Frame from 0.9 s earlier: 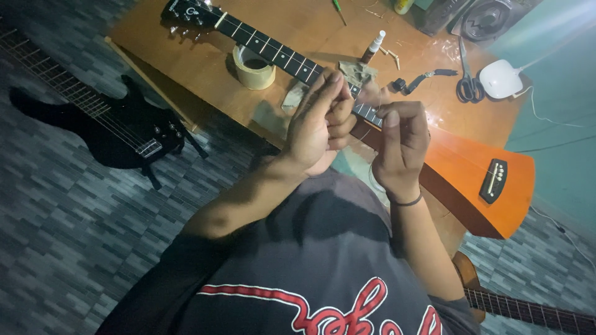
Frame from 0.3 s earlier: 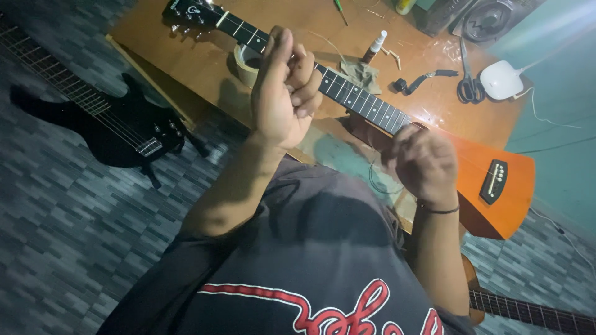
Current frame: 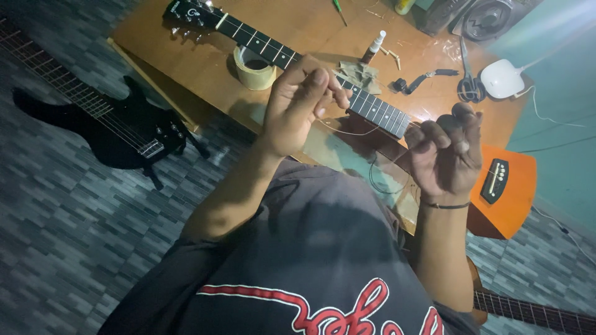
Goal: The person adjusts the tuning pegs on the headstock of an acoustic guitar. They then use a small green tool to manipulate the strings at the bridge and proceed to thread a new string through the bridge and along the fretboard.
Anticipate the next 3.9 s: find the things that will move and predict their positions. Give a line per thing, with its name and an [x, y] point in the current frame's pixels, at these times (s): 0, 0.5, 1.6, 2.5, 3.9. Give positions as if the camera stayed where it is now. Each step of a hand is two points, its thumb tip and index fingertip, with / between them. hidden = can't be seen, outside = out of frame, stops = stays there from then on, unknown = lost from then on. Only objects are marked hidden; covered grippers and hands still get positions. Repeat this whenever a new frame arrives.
thin guitar string: [361, 133] [373, 133] [370, 138] [380, 150] [375, 137]
left hand: [322, 79]/[334, 90] [328, 89]/[343, 93] [347, 94]/[362, 104] [331, 70]/[332, 94] [339, 88]/[348, 108]
right hand: [478, 117]/[469, 121] [469, 122]/[464, 120] [415, 113]/[397, 122] [436, 132]/[427, 142] [410, 117]/[402, 108]

